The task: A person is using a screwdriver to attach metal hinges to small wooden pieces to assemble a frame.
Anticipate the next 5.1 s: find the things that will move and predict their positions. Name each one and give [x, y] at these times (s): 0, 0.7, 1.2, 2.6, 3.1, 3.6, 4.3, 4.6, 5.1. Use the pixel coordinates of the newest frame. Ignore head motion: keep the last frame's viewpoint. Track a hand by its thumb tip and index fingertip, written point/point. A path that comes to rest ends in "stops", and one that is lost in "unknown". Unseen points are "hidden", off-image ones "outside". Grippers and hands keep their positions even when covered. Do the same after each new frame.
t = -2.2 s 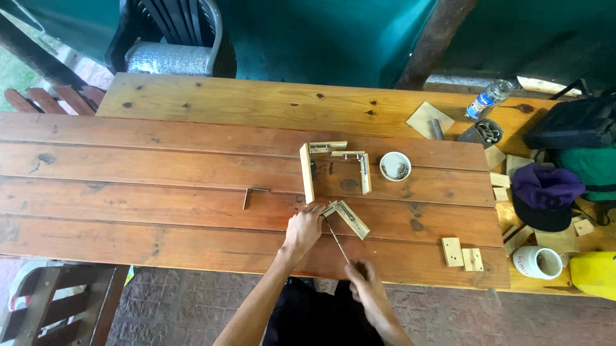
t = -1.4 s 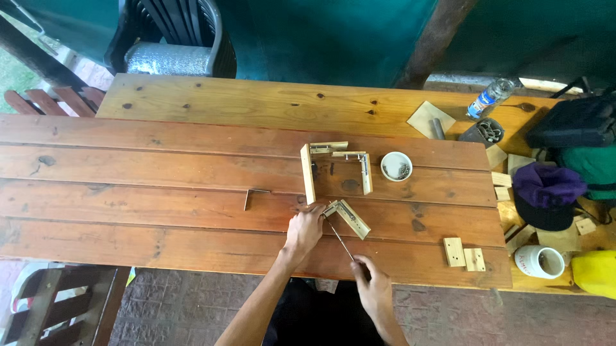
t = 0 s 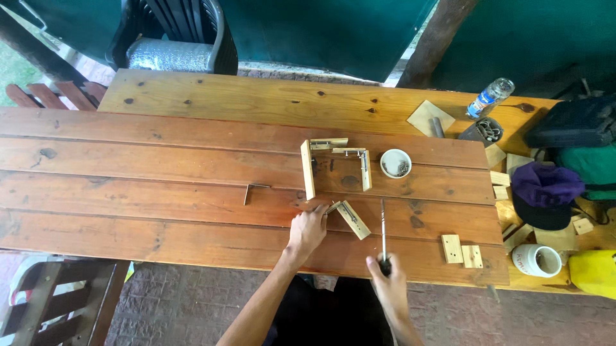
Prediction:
screwdriver with black and green handle: [384, 245] [371, 205] [370, 238] [347, 250] [346, 253] [343, 255] [343, 255] [347, 259] [360, 258]
left hand: [322, 216]/[328, 207] [336, 224]/[327, 203] [327, 209]/[333, 205] stops
right hand: [370, 261]/[371, 266] [362, 220]/[367, 211] [369, 253]/[375, 239] [349, 271]/[348, 251] [348, 268]/[348, 253] [349, 263]/[346, 246] [347, 266]/[343, 249] [350, 266]/[346, 248] [359, 265]/[358, 246]

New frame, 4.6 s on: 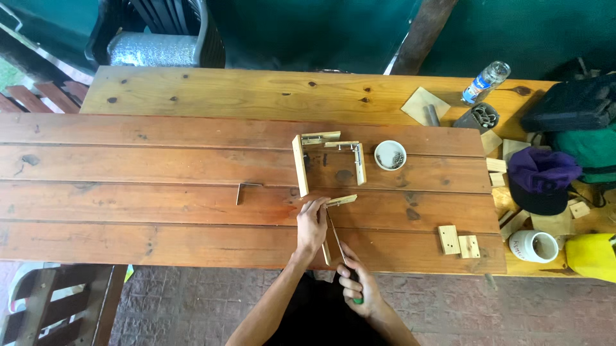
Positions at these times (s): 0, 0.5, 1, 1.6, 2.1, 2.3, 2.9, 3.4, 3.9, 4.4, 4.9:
screwdriver with black and green handle: [343, 255] [356, 254] [356, 248] [354, 245] [354, 245] [354, 244] [352, 245] [351, 249] [353, 247] [345, 247] [345, 247]
left hand: [322, 205]/[329, 199] [322, 204]/[328, 197] [332, 204]/[334, 193] stops
right hand: [346, 262]/[342, 244] [355, 262]/[354, 241] [354, 260]/[355, 244] [354, 258]/[354, 241] [352, 257]/[352, 241] [350, 257]/[352, 240] [349, 258]/[351, 243] [355, 255]/[349, 240] [351, 257]/[354, 244] [347, 256]/[343, 246] [344, 255]/[338, 245]

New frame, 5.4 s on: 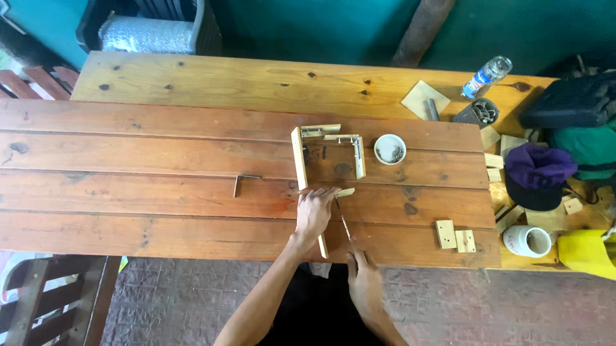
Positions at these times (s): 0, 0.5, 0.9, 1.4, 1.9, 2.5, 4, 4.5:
screwdriver with black and green handle: [350, 242] [348, 245] [351, 244] [346, 245] [353, 247] [361, 244] [391, 216] [391, 216]
L-shaped wooden corner assembly with metal bracket: [338, 194] [338, 194] [338, 195] [337, 195] [337, 195] [327, 198] [320, 226] [317, 228]
left hand: [328, 199]/[340, 189] [327, 200]/[339, 191] [326, 200]/[339, 190] [324, 201]/[338, 191] [326, 200]/[338, 189] [328, 209]/[328, 185] [324, 200]/[315, 203] [310, 183]/[300, 163]
right hand: [349, 257]/[353, 239] [350, 255]/[347, 244] [348, 256]/[350, 241] [347, 254]/[342, 245] [353, 257]/[352, 245] [360, 263]/[357, 254] [340, 257]/[339, 248] [365, 247]/[361, 238]

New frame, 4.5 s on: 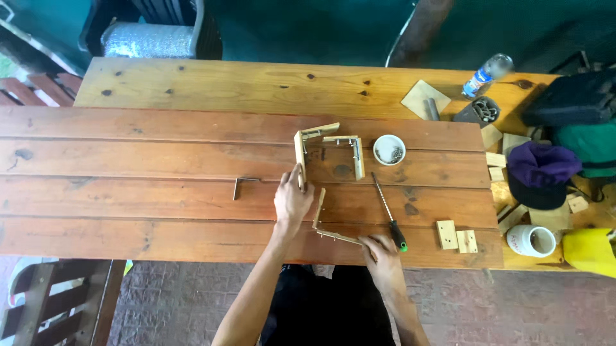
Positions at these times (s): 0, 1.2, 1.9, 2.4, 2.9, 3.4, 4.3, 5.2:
L-shaped wooden corner assembly with metal bracket: [317, 229] [309, 241] [353, 244] [361, 233] [364, 206] [362, 205] [367, 213] [367, 220]
left hand: [309, 183]/[298, 163] [303, 221]/[295, 200] [325, 245]/[324, 237] [340, 235]/[347, 228] [346, 213]/[351, 207] [331, 221]/[330, 198] [341, 214]/[346, 207] [342, 222]/[346, 217]
right hand: [365, 246]/[360, 238] [355, 231]/[350, 222] [368, 232]/[371, 215] [356, 241]/[374, 216] [361, 213]/[371, 194] [365, 218]/[376, 197] [363, 221]/[376, 205] [364, 228]/[375, 211]

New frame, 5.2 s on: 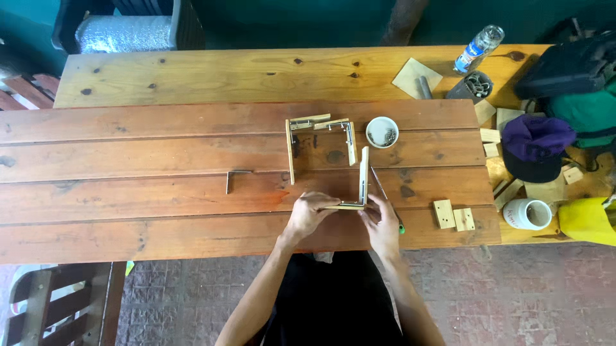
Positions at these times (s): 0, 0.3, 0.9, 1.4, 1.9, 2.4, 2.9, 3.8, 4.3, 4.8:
L-shaped wooden corner assembly with metal bracket: [362, 205] [362, 201] [359, 188] [357, 189] [357, 189] [355, 187] [348, 184] [350, 179] [355, 174] [355, 174]
L-shaped wooden corner assembly with long arm: [289, 130] [289, 130] [289, 130] [289, 130] [289, 130] [289, 127] [294, 120] stops
metal L-shaped bracket: [229, 172] [229, 172] [229, 172] [228, 172] [230, 180] [230, 180] [230, 180] [230, 180] [232, 178] [273, 197]
left hand: [337, 208]/[341, 203] [336, 206]/[340, 198] [330, 203]/[333, 189] [230, 180]/[215, 174] [275, 194]/[251, 166] [297, 184]/[300, 152] [309, 174]/[302, 147] [309, 179]/[298, 150] [241, 195]/[213, 182] [272, 198]/[272, 197]
right hand: [360, 212]/[371, 195] [358, 208]/[369, 189] [357, 202]/[369, 181] [358, 218]/[357, 210] [346, 207]/[373, 181] [340, 195]/[352, 155] [336, 179]/[353, 145] [347, 157]/[351, 136] [352, 209]/[355, 195] [338, 201]/[334, 192]

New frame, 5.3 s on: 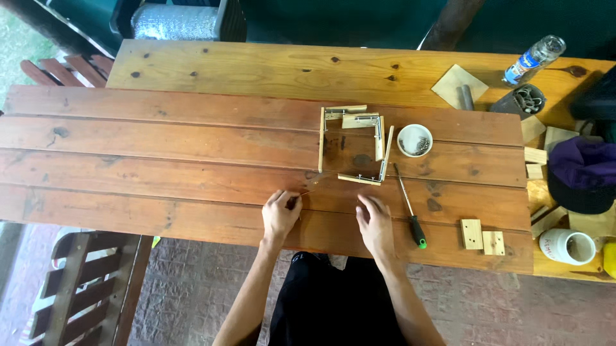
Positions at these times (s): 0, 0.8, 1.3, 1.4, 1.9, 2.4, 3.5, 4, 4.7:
metal L-shaped bracket: [296, 198] [331, 202] [332, 206] [336, 204] [336, 207] [335, 206] [328, 204] [321, 203] [323, 200]
rectangular wooden block with drilled holes: [472, 234] [472, 234] [472, 234] [472, 234] [474, 229] [474, 232] [361, 210] [350, 206] [338, 206]
left hand: [299, 199]/[298, 197] [332, 205]/[333, 204] [334, 205]/[334, 205] [334, 204]/[333, 208] [346, 210]/[343, 198] [341, 210]/[340, 197] [337, 227]/[329, 196] [331, 225]/[325, 191] [327, 219]/[319, 209]
right hand: [359, 207]/[357, 194] [392, 239]/[386, 232] [439, 232]/[437, 226] [458, 233]/[462, 226] [470, 247]/[484, 241] [465, 243]/[482, 240] [361, 226]/[362, 199] [350, 222]/[362, 192] [346, 218]/[353, 198]

